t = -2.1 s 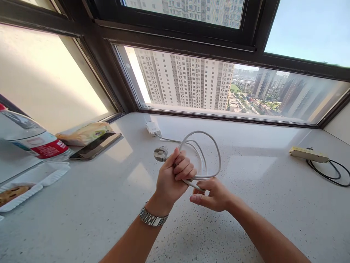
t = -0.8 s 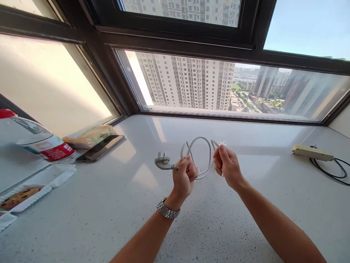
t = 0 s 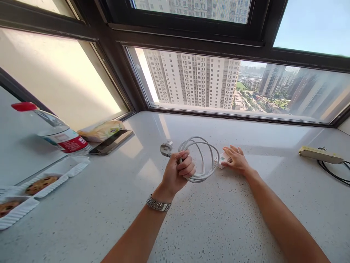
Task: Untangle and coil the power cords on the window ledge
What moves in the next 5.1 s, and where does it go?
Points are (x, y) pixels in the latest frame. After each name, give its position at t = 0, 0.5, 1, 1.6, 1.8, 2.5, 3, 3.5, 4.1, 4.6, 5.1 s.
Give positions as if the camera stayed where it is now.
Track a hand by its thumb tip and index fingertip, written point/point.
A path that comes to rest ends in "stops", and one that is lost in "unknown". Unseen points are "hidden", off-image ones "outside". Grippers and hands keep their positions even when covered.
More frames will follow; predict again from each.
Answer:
white power strip with gray cord: (224, 159) (236, 161) (221, 161) (229, 164) (245, 163) (341, 176) (317, 185) stops
yellowish power strip with black cord: (321, 155) (321, 155) (321, 155) (321, 155) (321, 155) (321, 155) (321, 155) (321, 155) (341, 163) (341, 164) (336, 160)
left hand: (186, 153)/(181, 160) (177, 148)/(172, 159) (201, 159)/(197, 163) (200, 163)/(201, 170) (208, 168)/(208, 172) (210, 172)/(210, 169) stops
right hand: (221, 160)/(221, 149) (239, 166)/(242, 151) (215, 149)/(222, 143) (205, 199)/(206, 188) (233, 191)/(226, 185) (323, 194)/(318, 192) (305, 156)/(311, 166) (290, 148)/(291, 144) (307, 163)/(308, 166) (298, 154)/(311, 156) unknown

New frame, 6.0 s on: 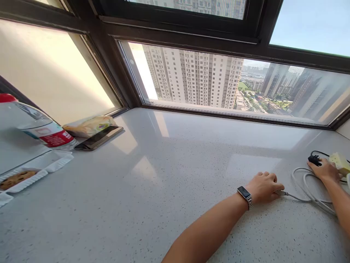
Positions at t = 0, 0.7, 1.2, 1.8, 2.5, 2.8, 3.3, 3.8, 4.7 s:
white power strip with gray cord: (312, 191) (307, 209) (339, 218) (337, 182) (338, 214) (333, 210) (332, 197) (329, 195) (321, 205)
yellowish power strip with black cord: (340, 164) (304, 162) (248, 158) (249, 141) (254, 144) (253, 147) (260, 143) (260, 144) (250, 152)
left hand: (280, 198)/(283, 192) (235, 135)/(230, 128) (176, 93)/(185, 101) (150, 86)/(160, 93) (109, 121)/(115, 120) (125, 128)/(120, 136) (218, 172)/(213, 153) (206, 179)/(204, 179) (181, 124)/(181, 147)

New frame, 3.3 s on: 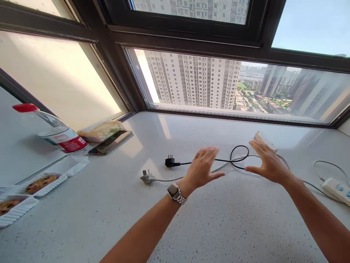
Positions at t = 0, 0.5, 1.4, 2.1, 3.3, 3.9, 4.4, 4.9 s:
white power strip with gray cord: (337, 191) (334, 189) (329, 196) (323, 197) (318, 196) (316, 197) (314, 196) (312, 196)
yellowish power strip with black cord: (265, 142) (266, 143) (259, 151) (254, 155) (253, 154) (249, 156) stops
left hand: (226, 171)/(220, 153) (215, 178)/(212, 178) (194, 127)/(194, 149) (181, 137)/(192, 154) (222, 148)/(218, 150) (230, 143)/(226, 141) (218, 149)/(221, 145) (211, 147)/(214, 155)
right hand: (247, 166)/(250, 144) (220, 178)/(218, 173) (230, 148)/(228, 155) (229, 164)/(213, 159) (234, 143)/(230, 157) (229, 156)/(231, 173) (226, 161)/(229, 174) (219, 155)/(214, 160)

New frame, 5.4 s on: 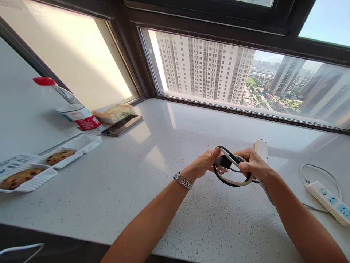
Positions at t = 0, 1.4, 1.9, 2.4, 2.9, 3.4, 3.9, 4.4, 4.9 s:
white power strip with gray cord: (330, 202) (332, 201) (331, 200) (331, 199) (332, 201) (323, 205) (261, 183) (217, 134) (203, 120)
yellowish power strip with black cord: (261, 151) (260, 151) (258, 153) (251, 156) (251, 155) (249, 155) (229, 141) (209, 128) (152, 130)
left hand: (221, 148)/(225, 165) (216, 146)/(215, 150) (222, 155)/(221, 154) (223, 170)/(227, 166) (211, 154)/(209, 156) (194, 134)/(187, 144) unknown
right hand: (234, 165)/(228, 169) (233, 152)/(227, 151) (229, 152)/(225, 143) (231, 149)/(223, 159) (251, 179)/(258, 189) (267, 178)/(266, 164) (256, 192)/(261, 170) (211, 141)/(213, 134) (220, 142)/(218, 144)

